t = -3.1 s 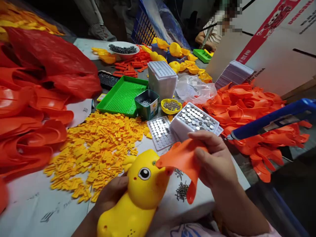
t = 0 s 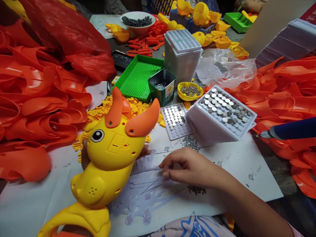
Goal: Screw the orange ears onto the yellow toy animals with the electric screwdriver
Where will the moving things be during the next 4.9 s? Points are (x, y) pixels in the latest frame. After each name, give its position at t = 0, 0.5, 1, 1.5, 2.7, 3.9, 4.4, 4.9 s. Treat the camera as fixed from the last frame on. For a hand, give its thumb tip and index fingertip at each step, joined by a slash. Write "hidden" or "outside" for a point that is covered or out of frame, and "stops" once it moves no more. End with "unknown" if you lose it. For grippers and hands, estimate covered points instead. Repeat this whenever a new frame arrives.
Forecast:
yellow toy animal with loop handle: hidden hidden (125, 181) (134, 180) (141, 186) (144, 181) (147, 177) (149, 176)
large orange plastic ear: hidden hidden (133, 119) (144, 120) (148, 123) (149, 128) (150, 130) (152, 127)
small orange plastic ear: hidden hidden (159, 128) (163, 125) (165, 127) (167, 128) (168, 129) (169, 127)
white plastic strip: (148, 170) (175, 149) (186, 146) (204, 160) (203, 180) (193, 181) (174, 181) (161, 180)
right hand: (165, 177)/(162, 177) (176, 145)/(180, 137) (168, 148)/(172, 141) (189, 154)/(193, 149) (180, 166)/(189, 155) (172, 157)/(174, 145) (165, 171)/(177, 144) (168, 167)/(176, 139)

